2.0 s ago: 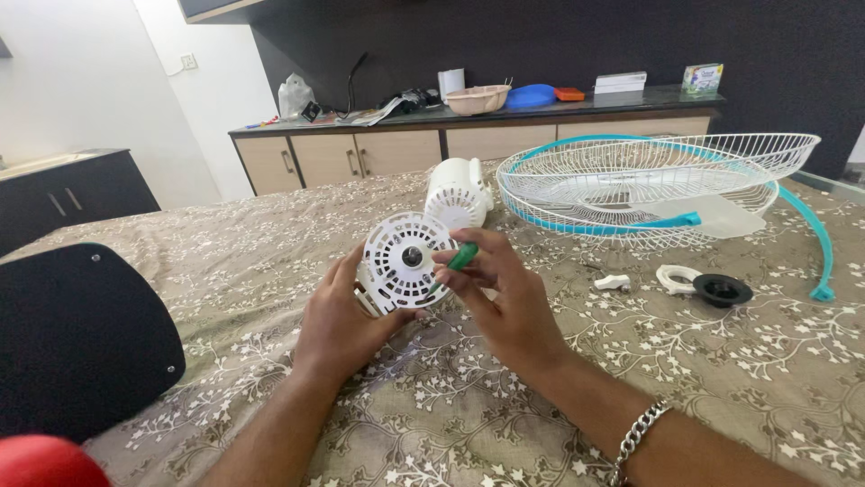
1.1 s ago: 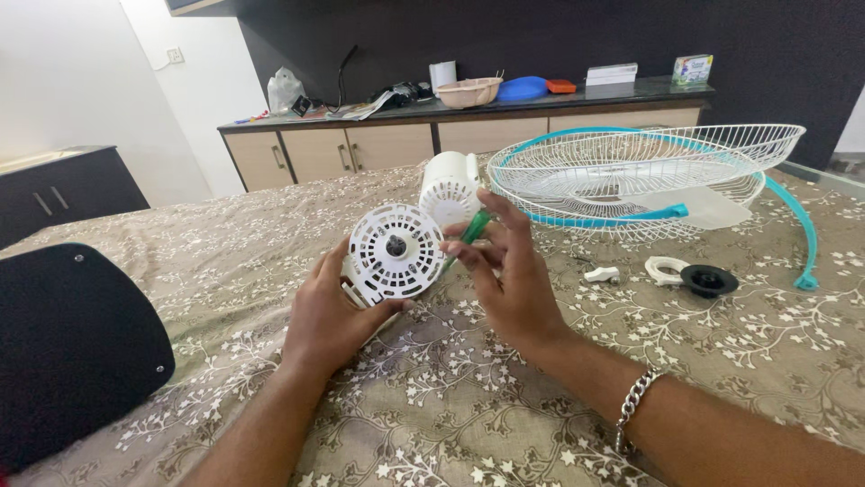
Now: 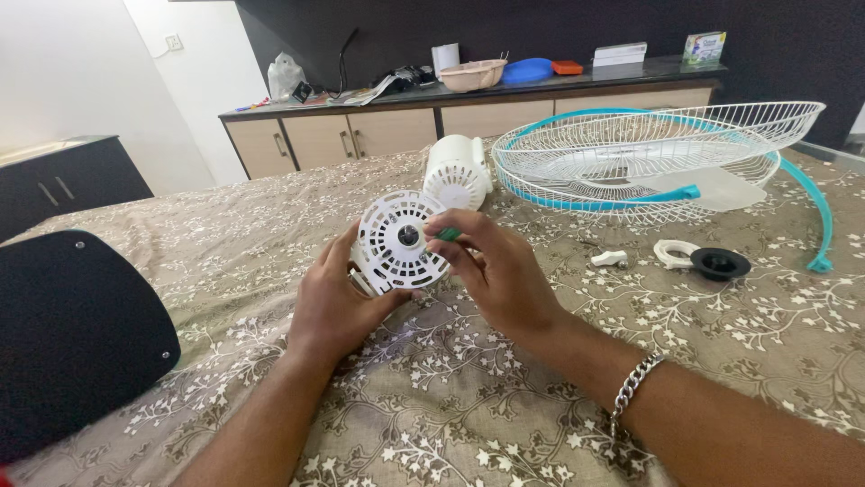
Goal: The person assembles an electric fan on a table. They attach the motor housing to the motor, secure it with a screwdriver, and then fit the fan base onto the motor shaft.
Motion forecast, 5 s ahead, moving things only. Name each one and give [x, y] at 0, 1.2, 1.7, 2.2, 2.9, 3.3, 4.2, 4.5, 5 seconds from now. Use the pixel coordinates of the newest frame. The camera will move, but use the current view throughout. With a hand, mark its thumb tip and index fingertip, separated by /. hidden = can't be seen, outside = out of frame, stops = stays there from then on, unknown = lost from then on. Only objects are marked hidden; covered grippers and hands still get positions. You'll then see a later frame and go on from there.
green-handled screwdriver: [446, 235] hidden [433, 247] hidden hidden [423, 252] [603, 236] [592, 245] [583, 248]
right hand: [434, 252]/[436, 222] [436, 260]/[411, 224] [423, 262]/[416, 230] [420, 266]/[403, 232] [414, 271]/[408, 234] [414, 266]/[417, 239] [582, 266]/[597, 262] [583, 267]/[601, 265] [577, 268]/[583, 269]

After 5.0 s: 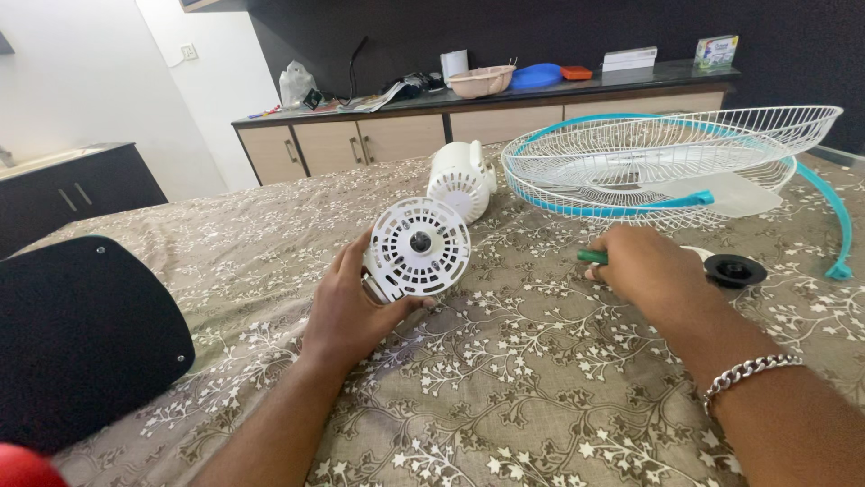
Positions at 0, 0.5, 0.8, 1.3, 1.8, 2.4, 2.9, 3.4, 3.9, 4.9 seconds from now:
green-handled screwdriver: [595, 257] [569, 262] [532, 257] [500, 252] [486, 260] [511, 241] [495, 273] [496, 315] stops
left hand: [429, 311]/[366, 231] [432, 302]/[359, 229] [431, 303]/[357, 229] [425, 301]/[352, 216] [428, 297]/[358, 230] [423, 302]/[361, 227] stops
right hand: [588, 277]/[595, 277] [575, 276]/[585, 277] [526, 266]/[532, 266] [472, 255]/[462, 260] [469, 262]/[461, 266] [476, 245]/[474, 249] [480, 279]/[491, 268] [400, 262]/[390, 223] [382, 256]/[374, 239] [403, 275]/[398, 258]

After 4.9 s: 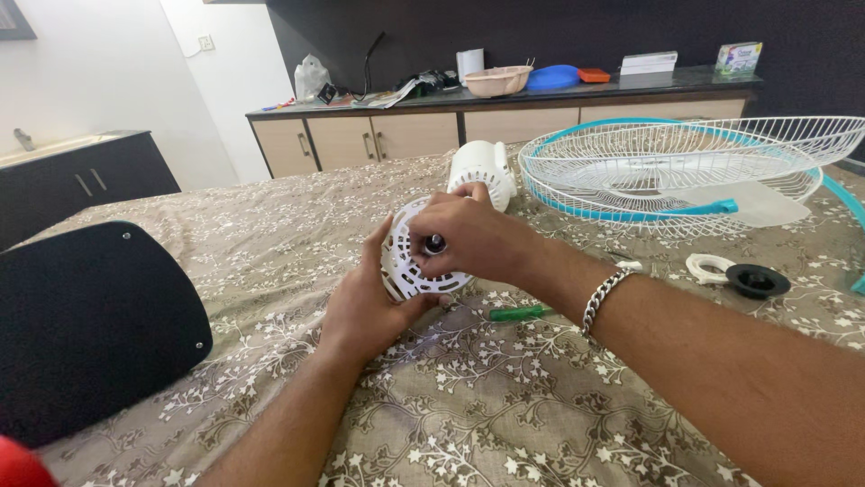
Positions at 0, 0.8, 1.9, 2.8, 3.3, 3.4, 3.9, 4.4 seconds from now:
right hand: [422, 270]/[418, 253] [426, 275]/[430, 268] [423, 265]/[427, 255] [425, 270]/[423, 260] [425, 270]/[425, 263] [425, 270]/[425, 263] [418, 266]/[419, 260] [420, 267]/[413, 258]

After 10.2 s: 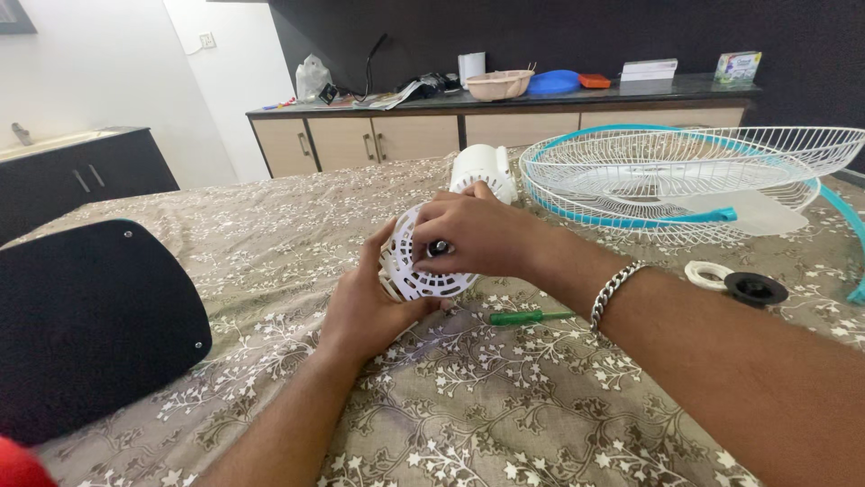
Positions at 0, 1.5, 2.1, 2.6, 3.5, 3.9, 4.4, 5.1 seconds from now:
green-handled screwdriver: [522, 317] [522, 317] [522, 317] [522, 317] [522, 317] [522, 317] [522, 317] [539, 204]
right hand: [420, 272]/[421, 262] [415, 266]/[416, 247] [427, 269]/[424, 255] [418, 274]/[421, 263] [417, 267]/[418, 254] [420, 265]/[417, 241] [481, 291]/[492, 255] [514, 220]/[527, 193]

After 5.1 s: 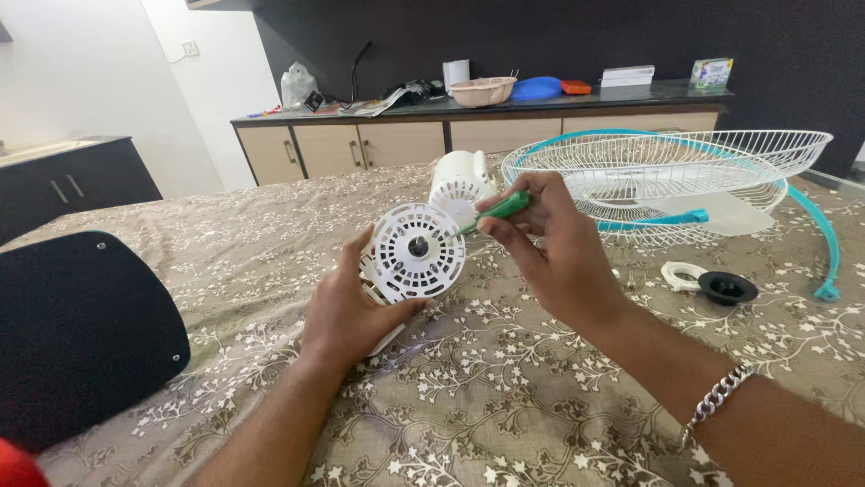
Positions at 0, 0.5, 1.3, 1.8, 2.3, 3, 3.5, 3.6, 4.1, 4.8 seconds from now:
green-handled screwdriver: [501, 210] [421, 210] [406, 218] [400, 222] [396, 234] [420, 219] [408, 224] [406, 227] [408, 230] [400, 235]
right hand: [487, 225]/[499, 199] [410, 232]/[410, 223] [396, 232]/[403, 225] [395, 240]/[406, 231] [396, 259]/[381, 208] [405, 234]/[413, 222] [401, 246]/[407, 228] [398, 250]/[402, 229] [403, 253]/[408, 233] [401, 260]/[382, 214]

